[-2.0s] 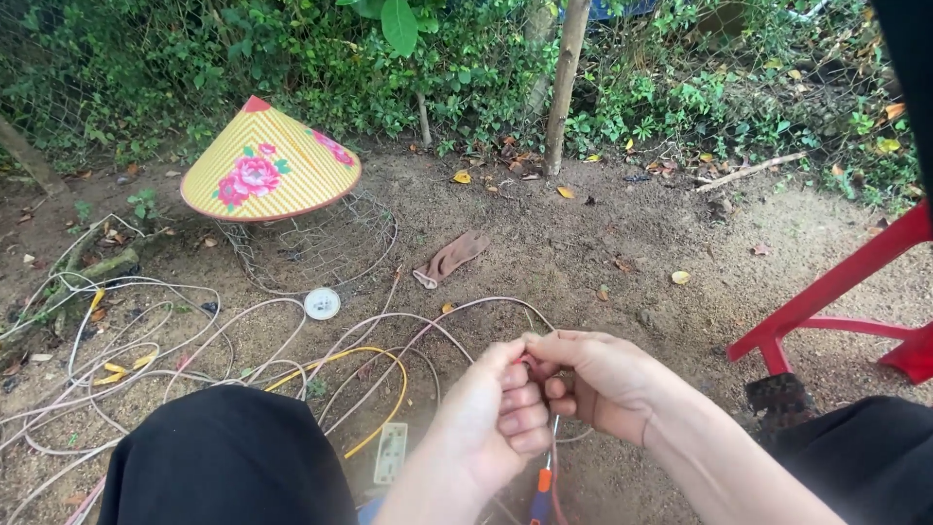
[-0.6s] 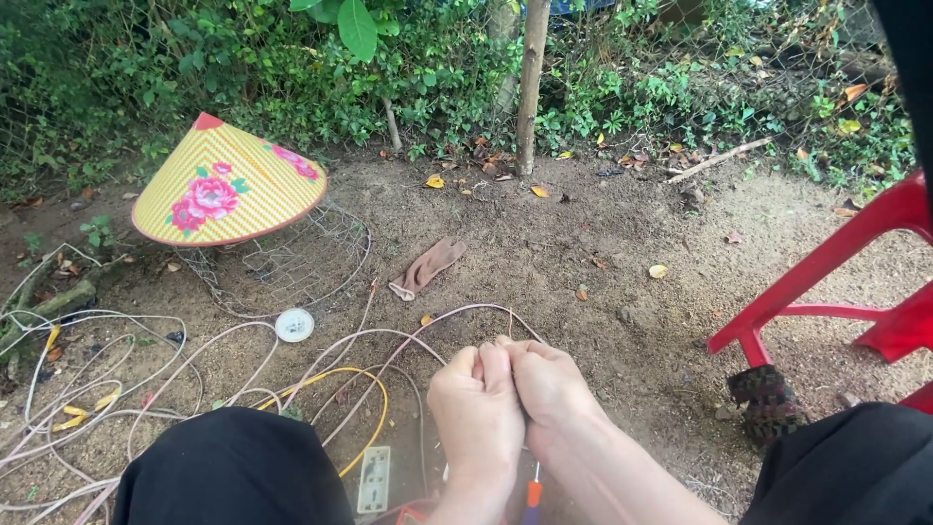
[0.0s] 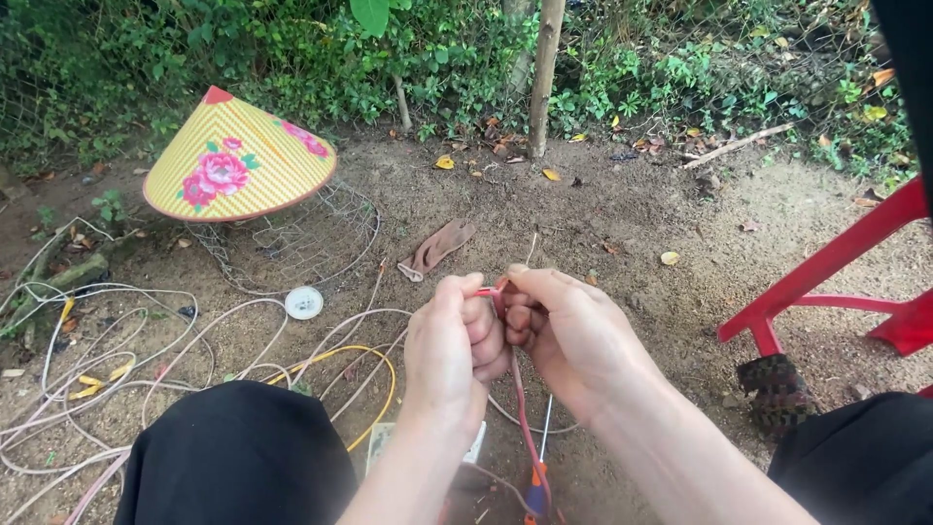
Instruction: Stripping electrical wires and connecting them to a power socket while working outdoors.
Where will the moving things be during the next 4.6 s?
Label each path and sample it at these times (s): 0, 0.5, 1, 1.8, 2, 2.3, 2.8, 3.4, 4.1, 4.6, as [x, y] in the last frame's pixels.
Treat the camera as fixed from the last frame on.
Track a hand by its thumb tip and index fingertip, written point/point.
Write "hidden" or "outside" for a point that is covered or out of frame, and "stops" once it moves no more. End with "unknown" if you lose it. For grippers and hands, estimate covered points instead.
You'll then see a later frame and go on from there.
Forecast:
pinkish cable with red and green wire ends: [516, 367] [515, 354] [508, 299] [513, 339] [506, 351] [519, 380] [512, 364] [534, 393] [520, 375] [518, 368]
left hand: [464, 279]/[449, 332] [511, 273]/[461, 308] [502, 266]/[482, 294] [507, 241]/[463, 297] [505, 269]/[478, 306] [503, 291]/[496, 306] [440, 256]/[479, 294] [487, 308]/[500, 319] [491, 289]/[501, 312] [493, 251]/[511, 302]
right hand: [523, 271]/[508, 285] [510, 289]/[553, 322] [512, 269]/[550, 306] [521, 244]/[530, 312] [516, 252]/[518, 329] [511, 259]/[511, 340] [522, 256]/[508, 319] [512, 278]/[509, 339] [521, 259]/[536, 329] [511, 281]/[502, 335]

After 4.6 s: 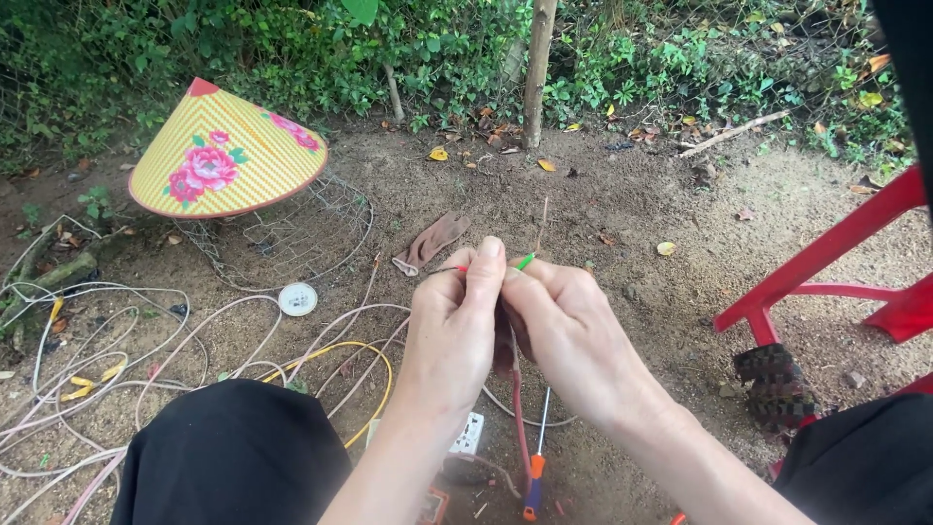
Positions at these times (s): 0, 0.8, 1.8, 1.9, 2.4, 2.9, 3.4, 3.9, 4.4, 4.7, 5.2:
pinkish cable with red and green wire ends: [515, 365] [514, 334] [520, 328] [516, 318] [493, 218] [510, 301] [519, 320] [513, 332] [516, 322] [511, 320] [529, 335]
left hand: [489, 245]/[507, 298] [506, 222]/[505, 300] [487, 226]/[503, 278] [484, 204]/[485, 274] [465, 190]/[500, 224] [484, 174]/[489, 235] [489, 228]/[503, 239] [472, 221]/[485, 234] [469, 217]/[479, 231] [472, 209]/[493, 211] [510, 252]/[519, 248]
right hand: [508, 276]/[499, 331] [516, 230]/[546, 301] [499, 216]/[511, 308] [511, 207]/[535, 304] [498, 203]/[522, 264] [526, 198]/[522, 293] [527, 216]/[522, 297] [501, 228]/[490, 218] [501, 239]/[491, 242] [502, 238]/[498, 246] [530, 229]/[524, 257]

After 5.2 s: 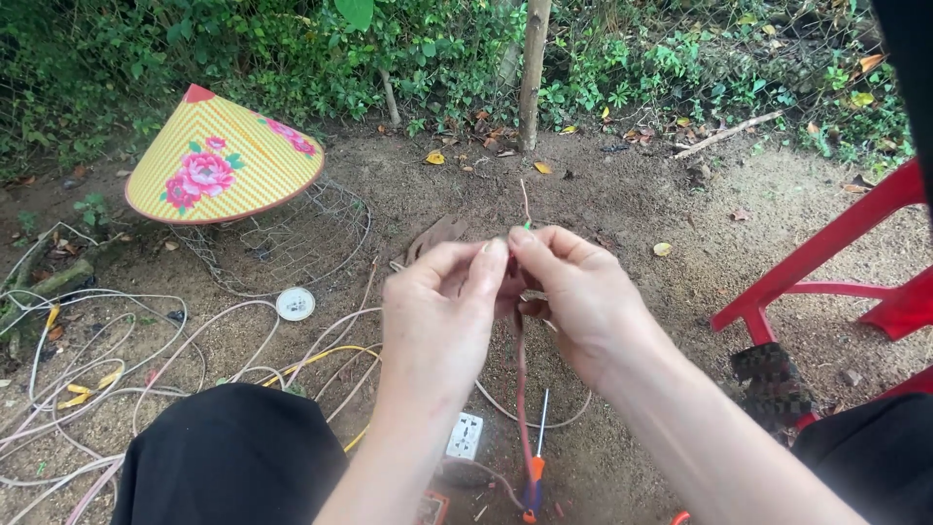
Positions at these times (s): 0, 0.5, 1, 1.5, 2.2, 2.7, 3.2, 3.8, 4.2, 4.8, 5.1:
pinkish cable with red and green wire ends: [519, 338] [545, 424] [551, 444] [530, 419] [541, 438] [557, 410] [539, 382] [533, 369] [541, 357] [508, 319] [505, 315]
left hand: [498, 257]/[507, 253] [497, 362]/[488, 379] [540, 386]/[536, 425] [527, 359]/[509, 386] [505, 324]/[523, 351] [498, 301]/[516, 310] [501, 302]/[551, 340] [511, 352]/[533, 361] [521, 360]/[534, 387] [493, 208]/[471, 256] [479, 208]/[442, 234]
right hand: [519, 233]/[513, 261] [509, 344]/[499, 367] [519, 350]/[578, 421] [535, 322]/[565, 411] [514, 326]/[520, 376] [529, 289]/[529, 334] [532, 304]/[524, 343] [528, 339]/[510, 350] [531, 318]/[513, 328] [544, 211]/[515, 226] [541, 218]/[518, 234]

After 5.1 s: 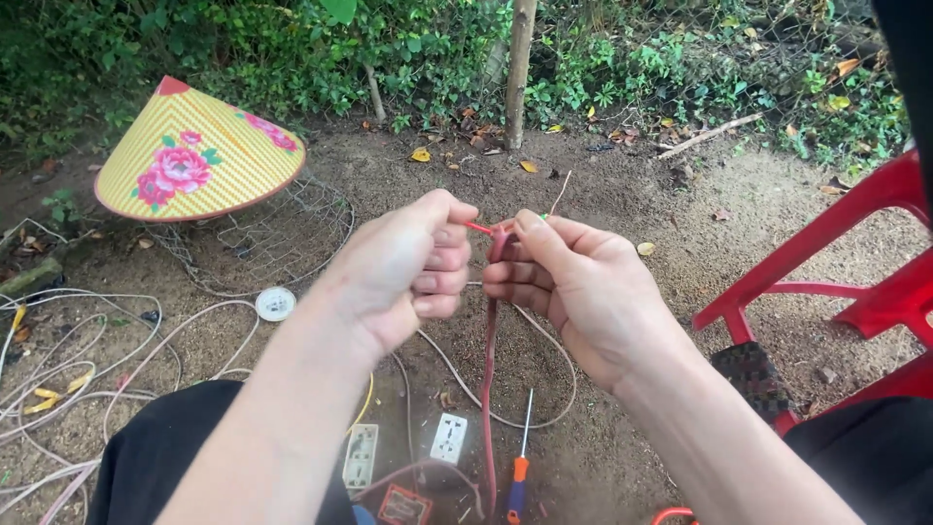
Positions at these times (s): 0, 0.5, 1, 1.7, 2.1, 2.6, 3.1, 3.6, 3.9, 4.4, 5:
pinkish cable with red and green wire ends: [491, 318] [502, 321] [503, 366] [505, 336] [503, 358] [518, 281] [502, 332] [502, 347] [502, 347] [504, 342] [503, 376]
left hand: [465, 209]/[427, 235] [472, 232]/[487, 303] [481, 267]/[493, 295] [483, 251]/[478, 291] [468, 249]/[468, 282] [439, 266]/[416, 289] [507, 237]/[523, 291] [467, 252]/[471, 295] [472, 241]/[472, 281] [465, 232]/[474, 265] [504, 258]/[506, 294]
right hand: [528, 220]/[504, 236] [512, 238]/[505, 252] [510, 262]/[489, 263] [500, 230]/[512, 310] [508, 238]/[521, 293] [540, 287]/[560, 267] [532, 218]/[530, 302] [504, 253]/[496, 285] [514, 239]/[500, 259] [514, 235]/[509, 240] [527, 249]/[526, 261]

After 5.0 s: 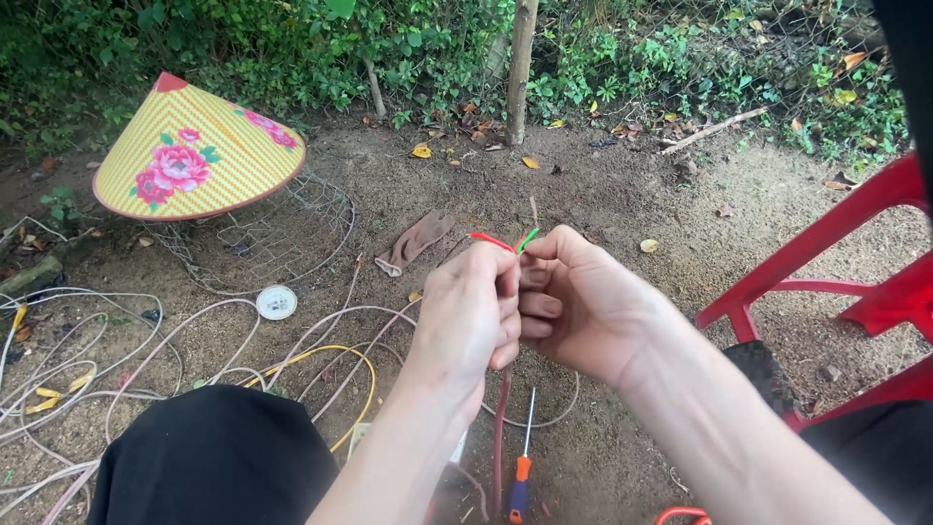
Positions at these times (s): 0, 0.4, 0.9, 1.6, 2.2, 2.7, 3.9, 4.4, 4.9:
pinkish cable with red and green wire ends: [506, 376] [513, 343] [490, 346] [508, 344] [508, 351] [501, 355] [490, 344] [498, 328] [500, 322]
left hand: [508, 256]/[510, 294] [501, 233]/[495, 295] [488, 204]/[534, 315] [492, 246]/[479, 298] [500, 259]/[488, 316] [491, 272]/[498, 304] [464, 232]/[453, 289] [468, 224]/[476, 245] [467, 233]/[480, 222]
right hand: [531, 247]/[530, 260] [520, 246]/[521, 253] [499, 238]/[520, 317] [501, 226]/[539, 317] [490, 243]/[537, 334] [497, 250]/[503, 304] [508, 227]/[514, 288] [511, 219]/[510, 273] [517, 221]/[505, 225]

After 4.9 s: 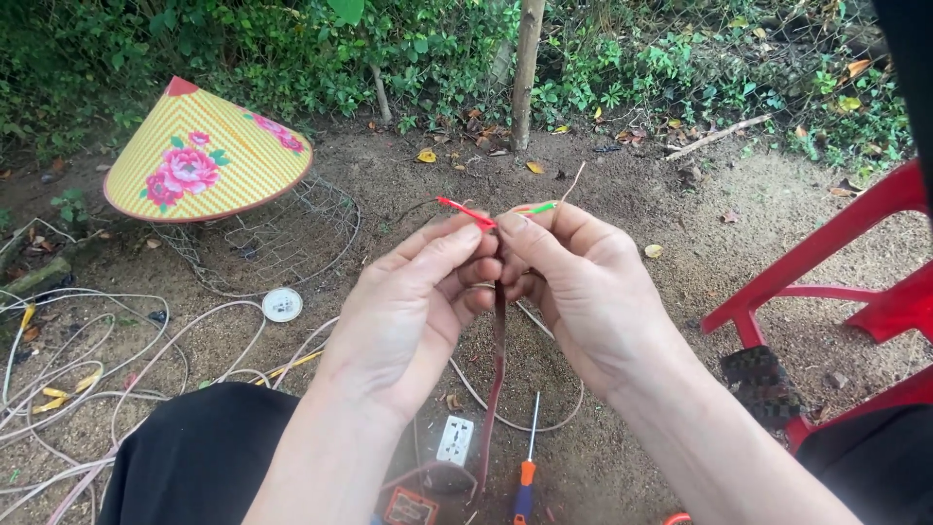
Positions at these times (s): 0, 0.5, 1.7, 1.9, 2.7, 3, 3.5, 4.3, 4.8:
pinkish cable with red and green wire ends: [500, 321] [502, 325] [491, 252] [491, 253] [527, 353] [519, 374] [492, 375] [498, 374] [498, 358]
left hand: [468, 234]/[481, 224] [454, 228]/[469, 222] [453, 249]/[458, 239] [450, 247]/[450, 238] [433, 268]/[438, 292] [504, 300]/[511, 304] [499, 316]/[495, 310] [504, 305]/[492, 306] [501, 273]/[493, 269]
right hand: [517, 222]/[505, 226] [503, 235]/[493, 241] [493, 262]/[496, 248] [492, 262]/[496, 252] [514, 269]/[514, 278] [510, 288]/[511, 299] [519, 304]/[509, 316] [512, 299]/[511, 311] [516, 265]/[513, 277]

